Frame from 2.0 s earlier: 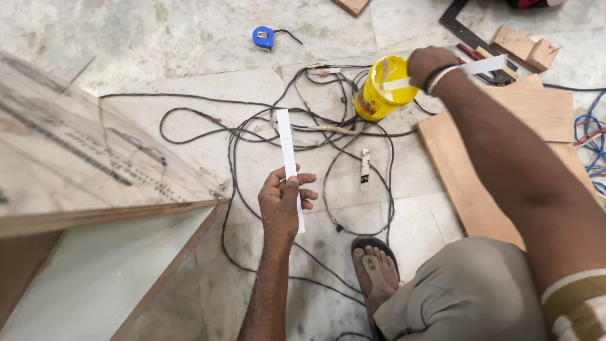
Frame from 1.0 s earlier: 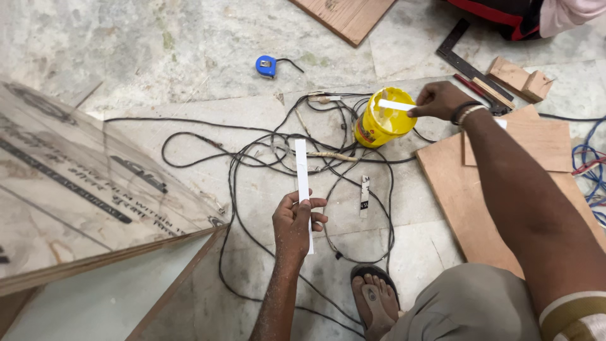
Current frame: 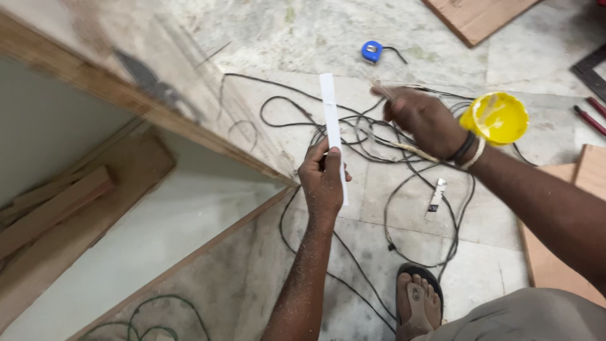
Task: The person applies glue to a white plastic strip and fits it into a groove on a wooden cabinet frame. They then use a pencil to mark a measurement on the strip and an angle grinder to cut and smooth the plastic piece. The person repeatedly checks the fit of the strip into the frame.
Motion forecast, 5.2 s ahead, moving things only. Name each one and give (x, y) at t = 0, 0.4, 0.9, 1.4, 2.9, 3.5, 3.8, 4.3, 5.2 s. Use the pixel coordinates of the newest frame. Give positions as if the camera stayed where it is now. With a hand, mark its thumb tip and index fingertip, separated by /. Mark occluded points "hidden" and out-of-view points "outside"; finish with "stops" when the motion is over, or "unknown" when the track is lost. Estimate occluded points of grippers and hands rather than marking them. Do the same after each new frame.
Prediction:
short white plastic strip with printed backing: (334, 139) (334, 136) (314, 120) (334, 128) (313, 111) (329, 118) (311, 112) (316, 129) (320, 161)
beige glue spreader strip: (417, 112) (370, 121) (375, 133) (387, 97) (372, 140) (351, 121) (374, 147) (366, 159) (367, 162)
left hand: (334, 147)/(336, 135) (337, 148)/(338, 137) (316, 138)/(317, 124) (332, 154)/(330, 144) (330, 145)/(327, 135) (334, 154)/(333, 142) (319, 148)/(318, 138) (316, 149)/(323, 139) (294, 149)/(314, 137)
right hand: (394, 105)/(377, 91) (363, 130)/(351, 100) (374, 139)/(354, 119) (375, 98)/(360, 75) (371, 147)/(358, 126) (349, 130)/(337, 111) (376, 152)/(362, 137) (349, 175)/(346, 147) (359, 166)/(342, 152)

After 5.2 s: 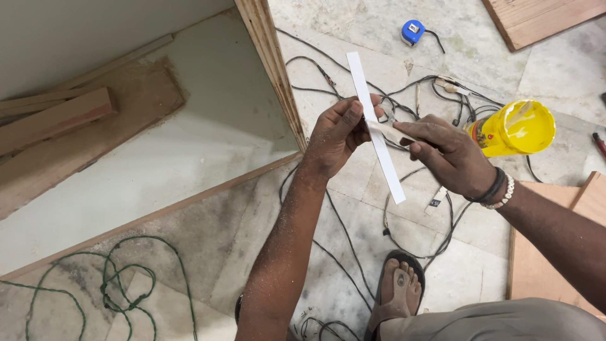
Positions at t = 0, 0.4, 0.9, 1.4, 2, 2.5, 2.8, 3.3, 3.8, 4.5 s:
short white plastic strip with printed backing: (374, 128) (375, 133) (370, 127) (373, 130) (365, 122) (359, 121) (353, 119) (356, 131) stops
beige glue spreader strip: (421, 147) (420, 159) (432, 148) (416, 156) (426, 146) (407, 152) (423, 171) (411, 161) (414, 176) (417, 172)
left hand: (357, 105)/(376, 99) (357, 110)/(375, 106) (350, 104)/(368, 99) (352, 107)/(369, 102) (344, 101)/(360, 95) (338, 101)/(354, 96) (333, 98)/(347, 94) (338, 110)/(352, 107) (332, 108)/(346, 105) (334, 112)/(347, 109)
right hand: (413, 148)/(399, 128) (405, 163)/(396, 142) (425, 152)/(415, 135) (403, 163)/(391, 145) (419, 150)/(408, 135) (394, 162)/(382, 145) (412, 181)/(402, 160) (396, 168)/(385, 150) (399, 187)/(388, 166) (407, 184)/(397, 166)

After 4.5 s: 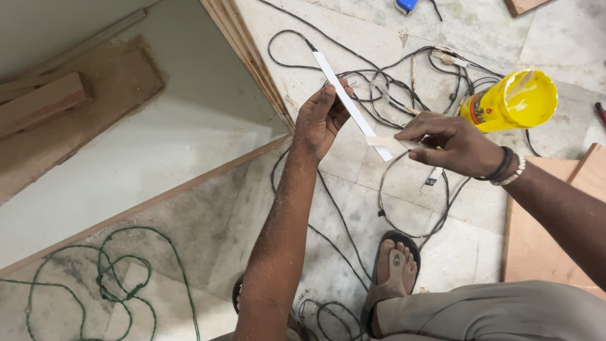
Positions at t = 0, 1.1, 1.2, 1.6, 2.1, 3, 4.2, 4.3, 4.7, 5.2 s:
short white plastic strip with printed backing: (351, 107) (361, 116) (362, 110) (347, 99) (348, 88) (339, 55) (363, 65) (373, 66) (434, 50) (476, 61)
beige glue spreader strip: (421, 145) (420, 128) (415, 127) (423, 133) (408, 131) (423, 93) outside outside (598, 7) (598, 7)
left hand: (329, 88)/(343, 83) (346, 94)/(361, 90) (346, 90)/(362, 86) (329, 79)/(341, 74) (327, 69)/(339, 63) (320, 32)/(335, 25) (347, 41)/(357, 35) (362, 45)/(368, 40) (438, 16)/(444, 6) outside
right hand: (412, 159)/(400, 140) (407, 146)/(396, 124) (404, 146)/(393, 123) (413, 150)/(401, 133) (401, 146)/(389, 129) (415, 107)/(405, 86) (566, 38)/(572, 24) (543, 36)/(555, 25) outside outside

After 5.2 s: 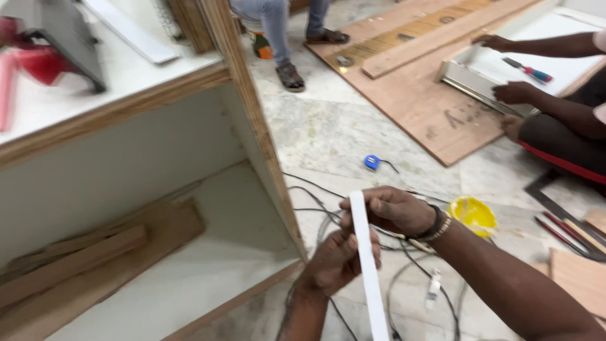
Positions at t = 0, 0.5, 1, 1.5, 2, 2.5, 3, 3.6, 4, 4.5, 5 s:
short white plastic strip with printed backing: (367, 265) (356, 276) (395, 208) (432, 171) (409, 169) (367, 198) (419, 245) (324, 226) (235, 235) (239, 284) (294, 154)
left hand: (355, 239)/(373, 241) (347, 263)/(362, 269) (294, 323)/(298, 252) (298, 222)/(288, 184) (311, 244)/(301, 199) (310, 261)/(296, 191) (283, 319)/(266, 183) (272, 263)/(246, 196) (189, 286)/(162, 265) (186, 305)/(177, 280) (260, 72)/(258, 54)
right hand: (375, 202)/(344, 206) (362, 240)/(347, 244) (389, 192)/(382, 185) (509, 130)/(488, 136) (455, 133)/(467, 130) (412, 182)/(421, 152) (529, 218)/(498, 183) (391, 206)/(374, 197) (306, 215)/(287, 210) (293, 296)/(280, 295) (339, 234)/(349, 219)

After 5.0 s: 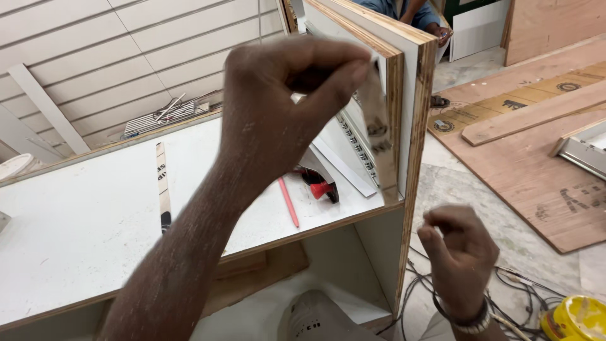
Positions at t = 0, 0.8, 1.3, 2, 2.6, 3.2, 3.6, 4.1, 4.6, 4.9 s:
short white plastic strip with printed backing: (379, 131) (389, 120) (389, 123) (394, 121) (401, 95) (393, 101) (393, 97) (395, 100) (397, 104) (395, 114)
left hand: (356, 71)/(355, 61) (386, 61)/(384, 53) (395, 69)/(387, 56) (400, 86)/(396, 46) (411, 60)/(404, 19) (385, 92)/(397, 27) (392, 95)/(390, 16) (399, 93)/(401, 23) (413, 68)/(408, 31) (410, 59)/(402, 41)
right hand: (422, 229)/(434, 216) (388, 182)/(420, 160) (379, 185)/(418, 161) (389, 187)/(411, 172) (391, 162)/(411, 140) (361, 179)/(388, 142) (361, 195)/(384, 159) (367, 156)/(396, 111) (377, 143)/(411, 85) (376, 163)/(402, 118)

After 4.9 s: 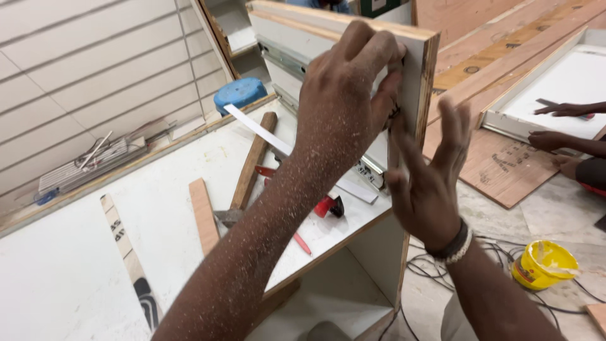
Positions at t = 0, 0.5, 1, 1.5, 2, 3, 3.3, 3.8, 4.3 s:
short white plastic strip with printed backing: (395, 123) (392, 137) (391, 142) (393, 148) (395, 147) (395, 141) (391, 144) (378, 104) (379, 109)
left hand: (398, 70)/(391, 55) (394, 85)/(389, 74) (400, 88)/(387, 69) (399, 108)/(386, 75) (398, 128)/(384, 73) (394, 96)/(391, 81) (394, 91)/(387, 85) (374, 43)/(374, 39) (373, 59)/(375, 43)
right hand: (390, 173)/(394, 125) (386, 182)/(404, 122) (377, 245)/(388, 207) (403, 236)/(396, 210) (403, 205)/(427, 176) (397, 129)/(438, 127) (397, 109)/(432, 102) (392, 167)/(408, 149) (365, 134)/(382, 61)

